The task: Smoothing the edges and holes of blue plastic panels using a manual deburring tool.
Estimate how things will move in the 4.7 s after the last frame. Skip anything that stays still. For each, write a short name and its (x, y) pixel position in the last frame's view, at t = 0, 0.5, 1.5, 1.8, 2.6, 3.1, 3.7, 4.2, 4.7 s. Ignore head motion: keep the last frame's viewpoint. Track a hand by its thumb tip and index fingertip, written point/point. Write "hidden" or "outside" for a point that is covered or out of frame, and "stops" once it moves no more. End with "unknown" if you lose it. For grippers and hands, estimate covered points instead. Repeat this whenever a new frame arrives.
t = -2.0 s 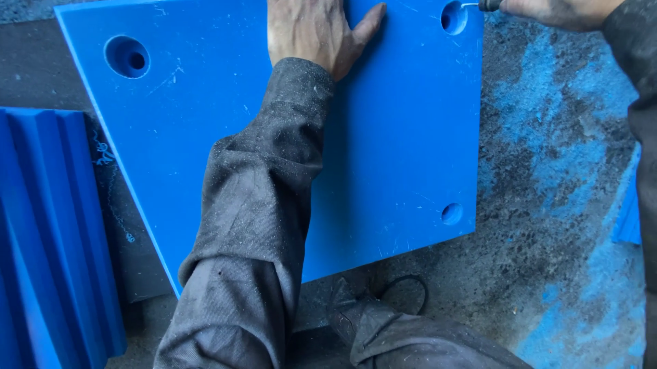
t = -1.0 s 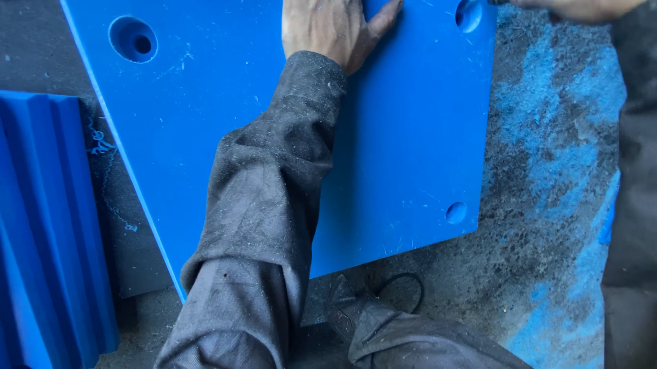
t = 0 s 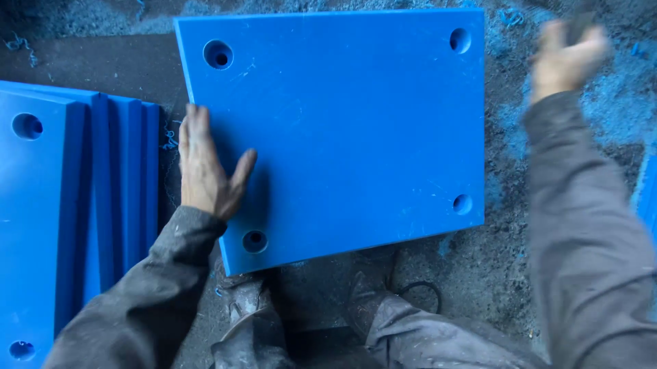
manual deburring tool: (578, 25) (300, 65) (258, 78) (249, 80) (249, 60) (249, 47) (274, 15) (236, 237) (238, 210)
left hand: (253, 163)/(211, 114) (269, 118)/(223, 91) (265, 110)/(215, 87) (268, 108)/(210, 85) (264, 116)/(208, 92) (258, 110)/(208, 89) (248, 148)/(205, 123) (261, 149)/(229, 117) (260, 148)/(222, 119)
right hand: (553, 22)/(568, 24) (313, 79)/(299, 43) unknown

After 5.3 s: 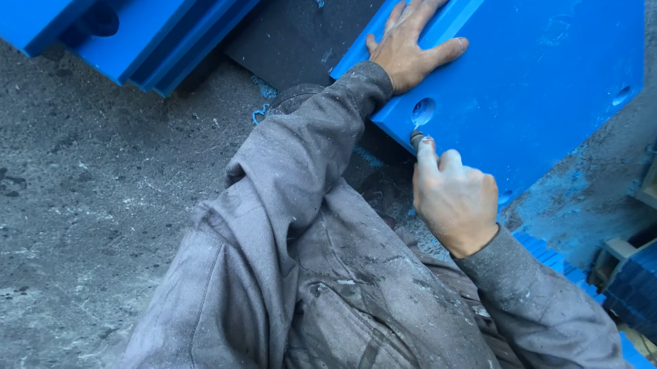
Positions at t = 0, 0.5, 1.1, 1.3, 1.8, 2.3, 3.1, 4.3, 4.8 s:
manual deburring tool: (420, 141) (468, 108) (471, 200) (475, 205) (510, 197) (529, 222) (514, 226) hidden outside
blue plastic panel with corner holes: (31, 14) (31, 14) (31, 14) (31, 14) (31, 14) (31, 14) (31, 14) outside outside
left hand: (458, 58)/outside (456, 64)/(445, 1) (433, 64)/(429, 30) (402, 88)/(405, 56) (396, 141)/(417, 72) (389, 130)/(401, 80) (414, 107)/(416, 63) outside outside
right hand: (420, 164)/(427, 139) (457, 111)/(473, 105) (479, 201)/(462, 190) (474, 214)/(464, 200) (499, 199)/(499, 198) (526, 220)/(523, 220) (506, 212)/(512, 216) (487, 213)/(493, 214) (383, 5)/outside

